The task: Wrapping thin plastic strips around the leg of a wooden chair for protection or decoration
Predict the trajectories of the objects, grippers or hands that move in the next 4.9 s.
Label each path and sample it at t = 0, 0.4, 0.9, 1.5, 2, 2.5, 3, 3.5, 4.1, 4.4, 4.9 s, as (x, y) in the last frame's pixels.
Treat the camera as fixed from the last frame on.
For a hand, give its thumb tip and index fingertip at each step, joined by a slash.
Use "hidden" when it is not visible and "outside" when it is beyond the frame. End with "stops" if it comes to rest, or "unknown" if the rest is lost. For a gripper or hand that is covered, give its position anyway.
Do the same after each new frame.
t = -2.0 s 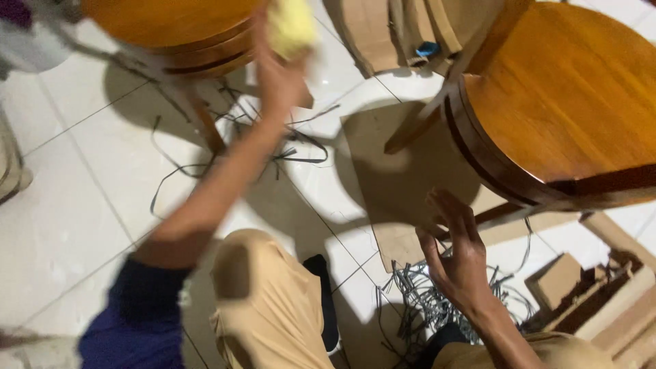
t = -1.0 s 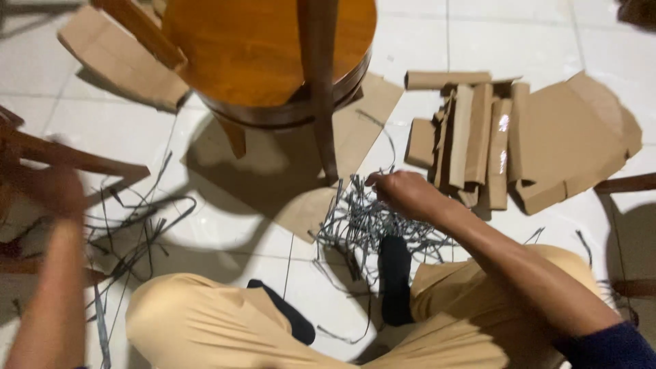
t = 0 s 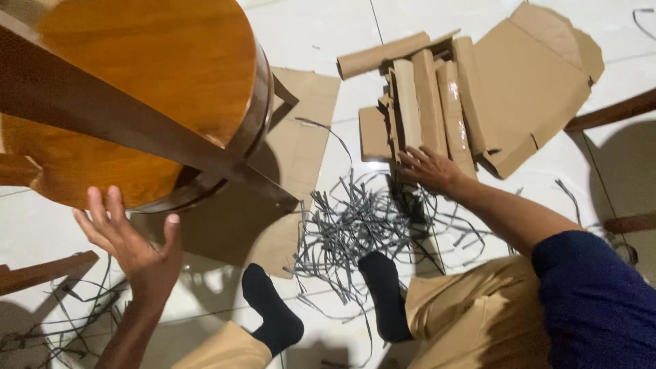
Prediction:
creased cardboard wrapping piece: (408, 111) (404, 136) (324, 245) (310, 315) (277, 248) (243, 215) (242, 211) (254, 211) (264, 204) (261, 191) (257, 191)
left hand: (175, 216)/(114, 188) (182, 231)/(127, 199) (260, 262)/(223, 225) (288, 281)/(285, 273) (259, 214)/(250, 202) (228, 210)/(219, 205) (261, 186)/(262, 186) (278, 190)/(281, 201) (286, 231)/(264, 218) (298, 212)/(287, 210) (298, 193)/(292, 191)
right hand: (438, 182)/(394, 163) (435, 169)/(419, 161) (362, 203)/(351, 206) (332, 221)/(323, 222) (320, 173)/(319, 167) (275, 160)/(265, 158) (256, 202)/(256, 167) (262, 197)/(271, 162) (258, 202)/(266, 158) (257, 198)/(264, 155) (249, 202)/(261, 156)

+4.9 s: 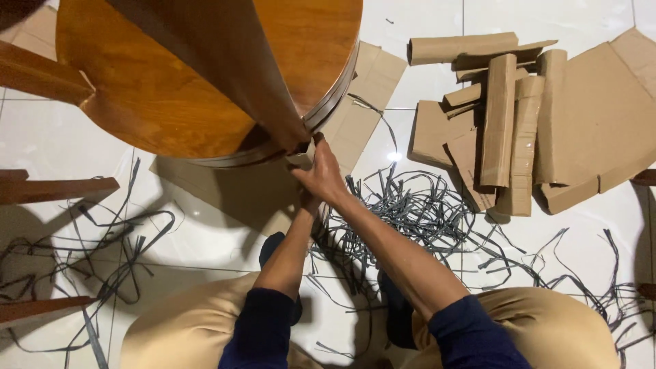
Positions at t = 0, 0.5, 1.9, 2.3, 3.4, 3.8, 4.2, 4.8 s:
left hand: (336, 175)/(330, 170) (285, 205)/(289, 196) (330, 158)/(308, 149) (316, 166)/(303, 155) (327, 169)/(311, 179) (320, 172)/(307, 182) (312, 182)/(302, 188) (268, 222)/(267, 220)
right hand: (290, 173)/(312, 129) (292, 161)/(300, 144) (301, 155)/(303, 165) (292, 156)/(300, 161) (322, 203)/(325, 186) (307, 182)/(325, 158) (303, 182)/(321, 158) (302, 188)/(324, 160)

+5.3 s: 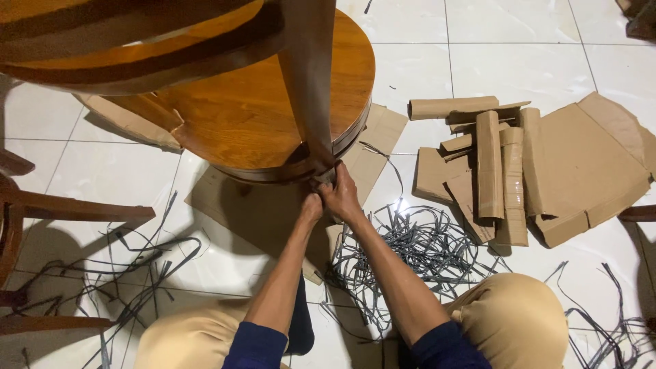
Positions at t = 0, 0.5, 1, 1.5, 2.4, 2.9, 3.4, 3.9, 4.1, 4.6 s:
thin dark plastic strip: (387, 159) (387, 159) (387, 159) (387, 159) (387, 159) (389, 150) (346, 160) (329, 178) (325, 178) (324, 174)
left hand: (319, 187)/(317, 189) (324, 188)/(325, 188) (321, 186)/(324, 184) (321, 182)/(322, 182) (330, 170)/(316, 186) (332, 179)/(318, 203) (334, 182)/(323, 200) (329, 192)/(325, 189) (324, 186)/(327, 179) (314, 184)/(316, 190)
right hand: (323, 186)/(331, 163) (321, 186)/(329, 159) (320, 187)/(328, 165) (318, 179)/(330, 152) (390, 190)/(390, 184) (395, 176)/(397, 174) (340, 162)/(336, 157) (317, 181)/(327, 165) (317, 181)/(325, 166) (333, 176)/(333, 171)

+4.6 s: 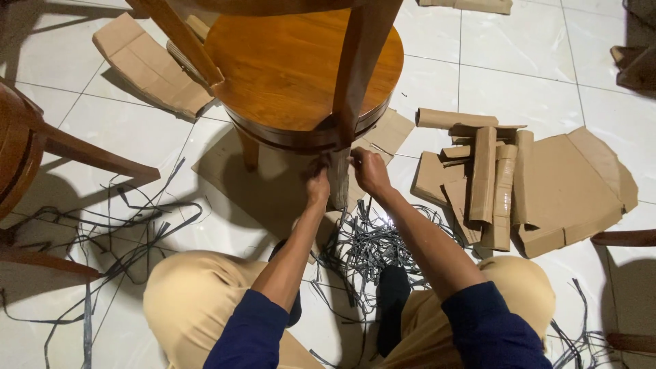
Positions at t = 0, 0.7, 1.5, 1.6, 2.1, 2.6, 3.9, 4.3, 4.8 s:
thin dark plastic strip: (339, 160) (340, 173) (343, 162) (343, 163) (344, 166) (341, 167) (340, 166) (338, 161) (347, 157)
left hand: (326, 171)/(325, 177) (333, 180)/(336, 175) (350, 181)/(351, 177) (351, 178)/(351, 175) (337, 166)/(351, 151) (336, 170)/(339, 171) (336, 165)/(342, 167) (323, 161)/(326, 159) (303, 157)/(307, 151)
right hand: (347, 162)/(347, 158) (354, 182)/(354, 181) (345, 160)/(345, 156) (347, 164)/(341, 157) (347, 171)/(343, 166) (344, 170)/(344, 168) (341, 169)/(340, 167) (345, 161)/(345, 162) (370, 151)/(365, 157)

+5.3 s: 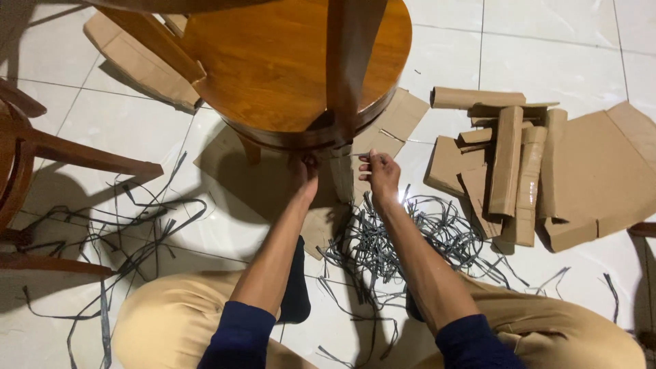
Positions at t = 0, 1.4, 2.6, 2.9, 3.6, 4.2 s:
thin dark plastic strip: (348, 156) (336, 170) (340, 162) (338, 164) (332, 164) (339, 165)
left hand: (298, 156)/(302, 153) (339, 159)/(322, 161) (334, 170)/(330, 166) (338, 163)/(332, 161) stops
right hand: (375, 150)/(369, 156) (340, 170)/(338, 174) (341, 164)/(343, 169) (340, 164)/(340, 164) (332, 169)/(334, 163) (340, 165)/(337, 162)

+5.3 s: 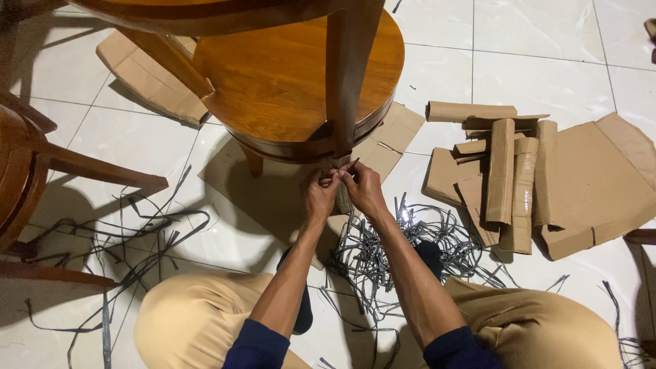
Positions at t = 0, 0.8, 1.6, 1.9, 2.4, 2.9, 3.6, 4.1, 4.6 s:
thin dark plastic strip: hidden hidden hidden hidden hidden hidden (394, 198) (406, 188) (409, 177)
left hand: (338, 176)/(335, 174) (332, 172)/(338, 176) (324, 167)/(327, 171) (322, 171)/(325, 170) (326, 178)/(329, 180) (339, 193)/(338, 190) (339, 196)/(336, 196) (339, 201)/(337, 198) (341, 202)/(338, 200)
right hand: (341, 174)/(340, 173) (355, 166)/(354, 164) (362, 162)/(361, 170) (366, 164)/(365, 171) (415, 189)/(412, 189) (386, 205)/(388, 205) (378, 220)/(379, 213) (389, 207)/(390, 205) (394, 198)/(394, 196)

